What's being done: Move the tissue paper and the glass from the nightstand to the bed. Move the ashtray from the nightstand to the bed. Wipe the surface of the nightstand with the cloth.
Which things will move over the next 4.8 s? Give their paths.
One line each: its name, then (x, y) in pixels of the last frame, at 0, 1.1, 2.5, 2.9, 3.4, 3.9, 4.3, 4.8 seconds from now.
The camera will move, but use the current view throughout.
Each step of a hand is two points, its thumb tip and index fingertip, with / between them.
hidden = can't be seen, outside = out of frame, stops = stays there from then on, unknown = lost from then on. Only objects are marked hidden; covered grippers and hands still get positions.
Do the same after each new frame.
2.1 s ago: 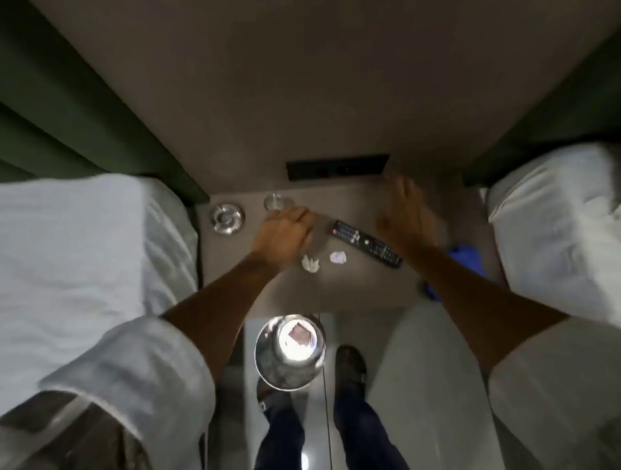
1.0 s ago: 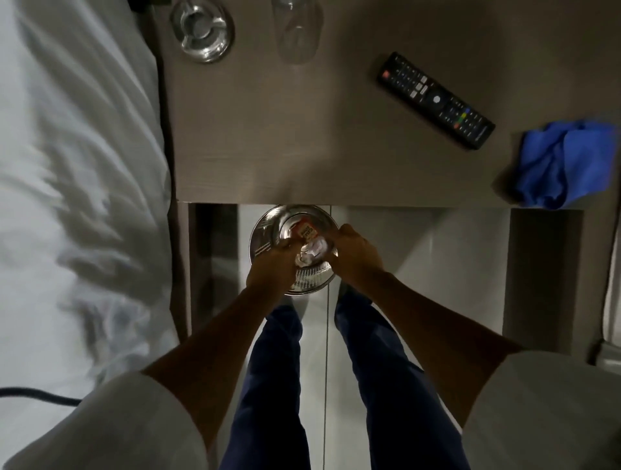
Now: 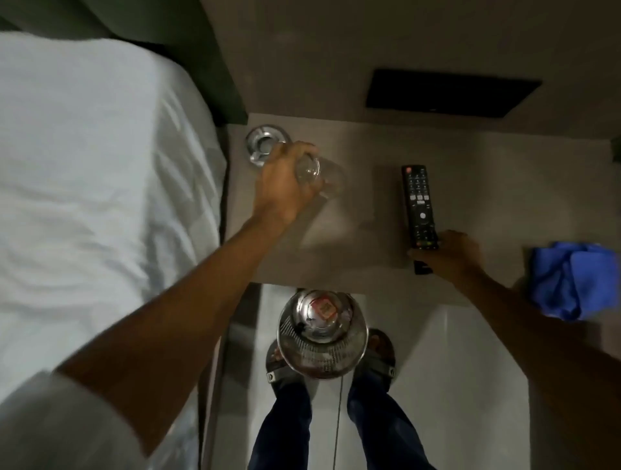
clear drinking glass: (315, 172) outside outside hidden hidden hidden hidden hidden
round metal ashtray: (266, 144) (255, 148) (35, 133) hidden hidden hidden hidden hidden
black remote control: (420, 217) (88, 247) stops
blue cloth: (573, 279) (573, 279) (573, 279) (573, 279) (457, 249) (586, 258) (426, 227) (545, 160)
left hand: (321, 179)/(315, 151) (122, 161)/(108, 143) (76, 139)/(48, 122) (395, 245)/(390, 224) (397, 237)/(392, 208) stops
right hand: (409, 253)/(428, 245) (239, 161)/(256, 139) (165, 165)/(171, 140) (483, 264)/(497, 251) (447, 260)/(472, 234) (568, 249)/(599, 243) (427, 238)/(438, 209) (523, 160)/(548, 145)

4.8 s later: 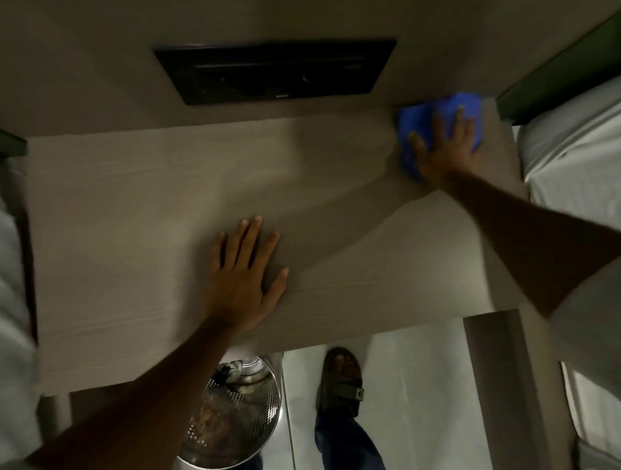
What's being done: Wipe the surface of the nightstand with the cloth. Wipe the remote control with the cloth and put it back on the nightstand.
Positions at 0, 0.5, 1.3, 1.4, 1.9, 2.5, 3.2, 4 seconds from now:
blue cloth: (440, 131) (423, 274) (136, 207) (220, 197) (134, 254) (336, 251) (83, 274) outside
left hand: (282, 268)/(271, 231) (236, 270)/(229, 239) (111, 307)/(80, 278) (114, 308)/(83, 277) (93, 381)/(57, 354) (6, 438)/outside outside outside
right hand: (412, 139)/(436, 116) (394, 295)/(412, 260) (92, 245)/(91, 208) (171, 231)/(179, 195) (83, 302)/(88, 260) (255, 317)/(316, 264) outside outside

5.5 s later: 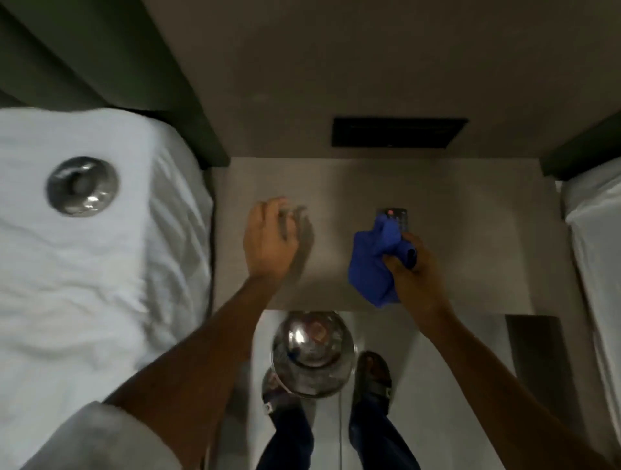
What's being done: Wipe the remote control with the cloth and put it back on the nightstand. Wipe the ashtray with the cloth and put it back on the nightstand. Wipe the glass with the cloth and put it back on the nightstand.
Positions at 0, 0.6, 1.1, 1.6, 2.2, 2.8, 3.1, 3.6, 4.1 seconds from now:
clear drinking glass: outside outside outside outside outside outside outside (19, 334) (114, 266)
round metal ashtray: (82, 186) (82, 186) (93, 175) (224, 182) (331, 190) stops
blue cloth: (379, 262) (223, 236) (218, 197) (245, 200) (377, 226) (263, 204) (125, 213) (123, 269) (149, 248)
left hand: (287, 216)/(283, 203) (42, 191)/(61, 213) (69, 186)/(63, 185) (221, 219)/(225, 208) (322, 196)/(320, 199) (95, 213)/(101, 205) outside outside (99, 303)/(93, 261)
right hand: (389, 253)/(386, 236) (229, 229)/(216, 208) (223, 198)/(221, 176) (246, 239)/(233, 219) (389, 243)/(386, 215) (274, 220)/(268, 195) (141, 223)/(132, 199) (136, 277)/(125, 252) (152, 239)/(145, 226)

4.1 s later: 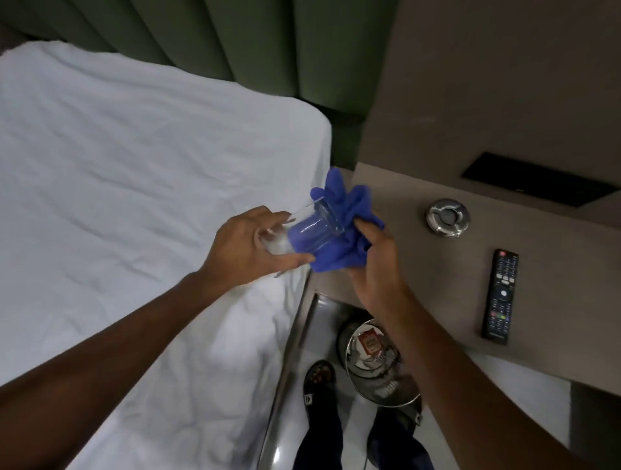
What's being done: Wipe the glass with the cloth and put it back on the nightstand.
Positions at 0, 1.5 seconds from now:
clear drinking glass: (303, 231) (391, 184)
blue cloth: (342, 225) (558, 298)
left hand: (310, 258)/(293, 222) (409, 200)/(394, 183)
right hand: (353, 219)/(340, 206) (578, 309)/(580, 301)

